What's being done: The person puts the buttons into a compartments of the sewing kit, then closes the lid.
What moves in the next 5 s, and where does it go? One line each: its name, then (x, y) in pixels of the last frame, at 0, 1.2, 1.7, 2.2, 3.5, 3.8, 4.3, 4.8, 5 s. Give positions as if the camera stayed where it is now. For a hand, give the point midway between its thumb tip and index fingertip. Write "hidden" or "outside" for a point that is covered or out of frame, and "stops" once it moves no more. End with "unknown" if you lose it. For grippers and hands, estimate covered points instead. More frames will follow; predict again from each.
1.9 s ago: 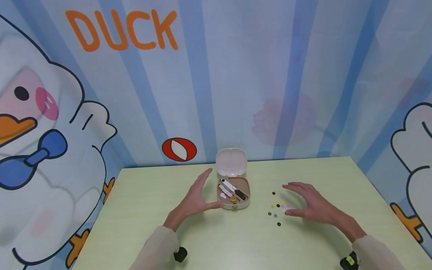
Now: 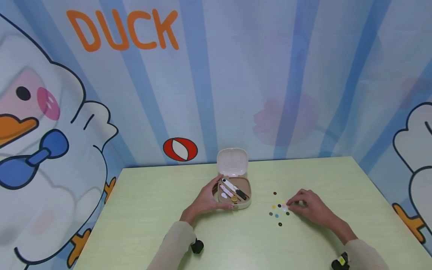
pink button: (287, 206) (281, 199) (260, 194) (248, 192) stops
right hand: (282, 201) (276, 193) (256, 187) (245, 187) (254, 183) (264, 189) (278, 203) (282, 208) (281, 209)

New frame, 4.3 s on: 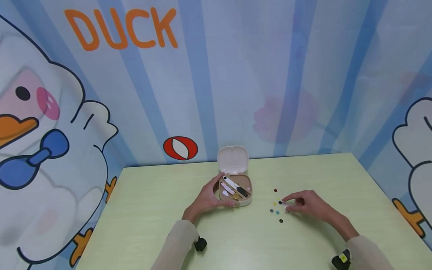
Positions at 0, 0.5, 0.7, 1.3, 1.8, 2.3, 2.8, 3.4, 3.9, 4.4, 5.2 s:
dark green button: (288, 210) (288, 210) (288, 210) (288, 210) (290, 212) (290, 207) (279, 196) (257, 188) (250, 186) stops
right hand: (278, 200) (283, 205) (282, 205) (282, 205) (284, 206) (284, 201) (273, 191) (253, 184) (246, 182) (244, 182) (250, 179)

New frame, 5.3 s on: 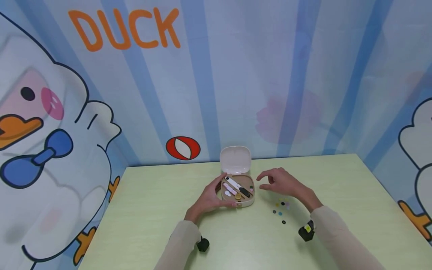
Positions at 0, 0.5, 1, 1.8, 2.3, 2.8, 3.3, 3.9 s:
pale yellow button: hidden hidden hidden (286, 199) (288, 199) (283, 195) (269, 189) (258, 186)
right hand: (255, 180) (267, 186) (279, 193) (281, 196) (282, 196) (278, 191) (265, 184) (254, 181)

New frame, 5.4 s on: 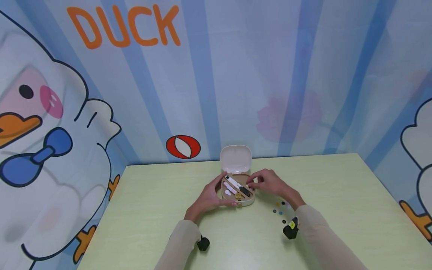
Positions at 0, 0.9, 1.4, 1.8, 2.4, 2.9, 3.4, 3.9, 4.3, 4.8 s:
dark red button: (278, 191) (278, 191) (278, 191) (278, 191) (278, 190) (279, 191) (281, 192) (276, 188) (267, 184) (256, 183)
right hand: (245, 181) (268, 182) (272, 186) (273, 187) (273, 187) (274, 188) (275, 188) (271, 183) (263, 180) (253, 178)

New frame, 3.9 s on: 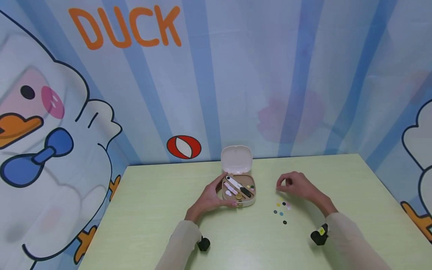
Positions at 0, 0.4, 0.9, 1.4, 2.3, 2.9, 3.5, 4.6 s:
dark red button: (277, 188) (268, 184) (257, 184) (252, 183) stops
right hand: (272, 184) (263, 181) (254, 179) (248, 180) (247, 179) (247, 177) (259, 178) (274, 191)

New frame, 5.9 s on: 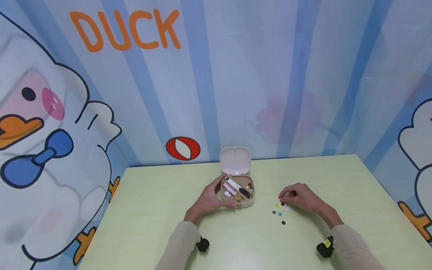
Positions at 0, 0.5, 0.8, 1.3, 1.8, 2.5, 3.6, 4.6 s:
pale green button: (279, 200) (280, 200) (280, 200) (279, 200) (275, 197) (262, 190) (246, 184) (244, 183)
right hand: (275, 195) (275, 195) (275, 195) (274, 194) (271, 192) (257, 185) (244, 181) (241, 179)

